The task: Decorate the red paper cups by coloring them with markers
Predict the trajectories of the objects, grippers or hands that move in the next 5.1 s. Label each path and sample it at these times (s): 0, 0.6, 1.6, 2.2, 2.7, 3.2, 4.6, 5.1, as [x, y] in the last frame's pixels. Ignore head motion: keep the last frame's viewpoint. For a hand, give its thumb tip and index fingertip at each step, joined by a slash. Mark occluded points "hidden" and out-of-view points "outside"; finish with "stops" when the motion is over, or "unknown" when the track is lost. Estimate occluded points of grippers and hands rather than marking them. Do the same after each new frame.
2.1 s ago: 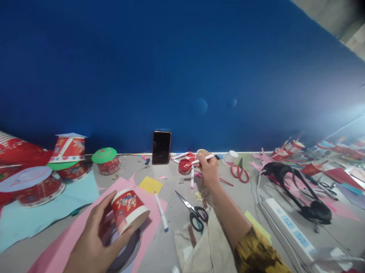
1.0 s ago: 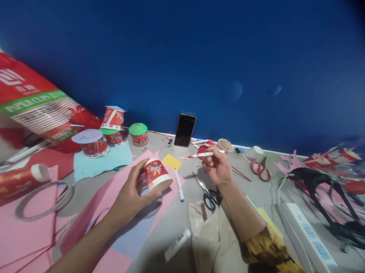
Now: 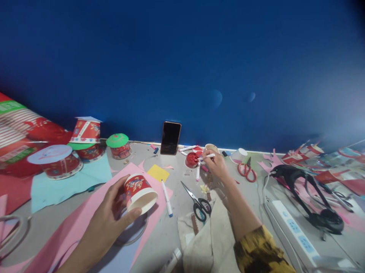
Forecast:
red patterned paper cup: [140, 193] [140, 194] hidden [147, 210] [137, 196] [139, 200] [141, 204] [142, 205]
white acrylic marker with red-stained tip: [205, 157] [208, 158] [205, 151] [183, 210] [177, 219] [182, 229] [178, 236] [175, 240]
right hand: [204, 156]/[203, 159] [206, 161]/[202, 163] [207, 145]/[205, 151] [172, 225]/[165, 238] [185, 235]/[166, 215] [171, 227]/[161, 238] [167, 230]/[159, 242] [165, 236]/[159, 249]

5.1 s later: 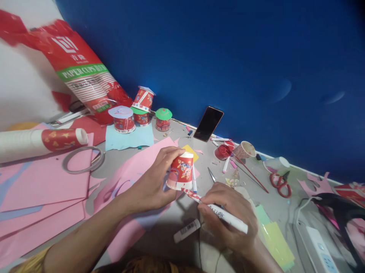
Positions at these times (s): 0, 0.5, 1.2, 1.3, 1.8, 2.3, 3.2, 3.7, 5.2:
white acrylic marker with red-stained tip: [215, 209] [219, 209] [225, 210] [222, 212] [219, 209] [224, 210] [221, 212] stops
left hand: [178, 183]/[187, 153] [180, 183]/[189, 153] [180, 184]/[189, 152] [183, 184]/[188, 151] [181, 183]/[190, 153] [180, 183]/[191, 154] [182, 185]/[193, 155] [180, 184]/[193, 156] [183, 189]/[195, 157]
right hand: [204, 202]/[200, 209] [207, 201]/[203, 209] [211, 200]/[207, 209] [210, 201]/[206, 211] [205, 199]/[202, 209] [208, 200]/[206, 210] [207, 202]/[206, 214] [207, 202]/[207, 213] [207, 203]/[205, 216]

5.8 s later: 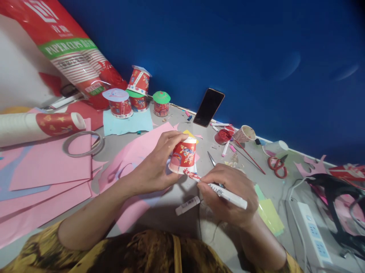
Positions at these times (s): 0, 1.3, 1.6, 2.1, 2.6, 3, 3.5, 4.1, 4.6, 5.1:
white acrylic marker with red-stained tip: [216, 188] [234, 185] [234, 185] [234, 186] [233, 185] [232, 187] [236, 186] stops
left hand: [181, 169]/[194, 138] [178, 168]/[187, 134] stops
right hand: [203, 180]/[200, 189] [221, 176]/[218, 186] [220, 176]/[218, 186] [219, 178]/[219, 187] [219, 176]/[217, 186] [217, 179]/[217, 189] [222, 177]/[220, 188] stops

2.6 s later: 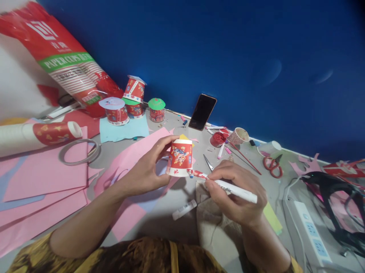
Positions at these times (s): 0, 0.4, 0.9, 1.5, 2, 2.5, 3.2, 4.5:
white acrylic marker with red-stained tip: [222, 185] [222, 187] [225, 185] [225, 186] [222, 186] [225, 186] [227, 187] [230, 183]
right hand: [209, 177]/[207, 187] [208, 180]/[207, 189] [212, 178]/[210, 188] [212, 178]/[210, 189] [211, 178]/[208, 189] [213, 178]/[210, 189] [212, 178]/[213, 189] [217, 177]/[219, 188]

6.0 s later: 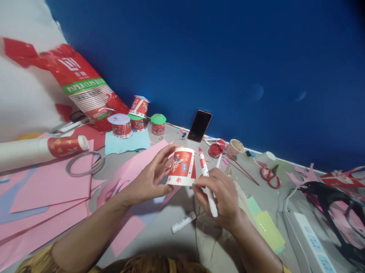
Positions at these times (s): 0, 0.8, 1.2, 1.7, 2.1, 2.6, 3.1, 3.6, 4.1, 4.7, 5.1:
red patterned paper cup: [182, 167] [174, 167] [175, 166] [176, 169] [176, 170] stops
white acrylic marker with red-stained tip: [208, 182] [206, 191] [207, 190] [205, 192] [204, 191] [203, 191] [204, 191] [208, 191] stops
left hand: [179, 188]/[178, 146] [172, 183]/[180, 154] [169, 179]/[176, 148] [170, 181]/[180, 153] [172, 181]/[181, 154] [172, 182]/[180, 154] [172, 183]/[181, 154] [173, 183]/[181, 154] [174, 183]/[181, 154] stops
right hand: [198, 183]/[193, 187] [194, 189]/[186, 185] [199, 186]/[192, 189] [196, 188]/[190, 192] [195, 188]/[189, 193] [195, 187]/[189, 193] [196, 187]/[191, 194] [199, 185]/[193, 193] [199, 184]/[194, 192] [195, 188]/[190, 196] [198, 186]/[193, 195]

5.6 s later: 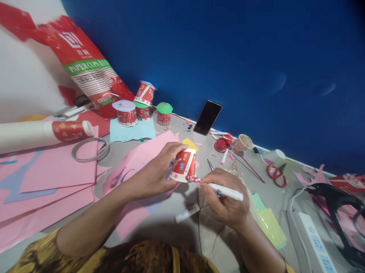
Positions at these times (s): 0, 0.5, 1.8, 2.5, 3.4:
white acrylic marker with red-stained tip: [215, 187] [219, 187] [215, 176] [234, 176] [232, 183]
left hand: [178, 177]/[192, 150] [180, 177]/[191, 148] [179, 176]/[195, 151] [178, 174]/[186, 143] [183, 174]/[187, 143]
right hand: [205, 181]/[201, 188] [209, 181]/[205, 190] [208, 172]/[207, 181] [227, 169]/[221, 177] [223, 175]/[218, 184]

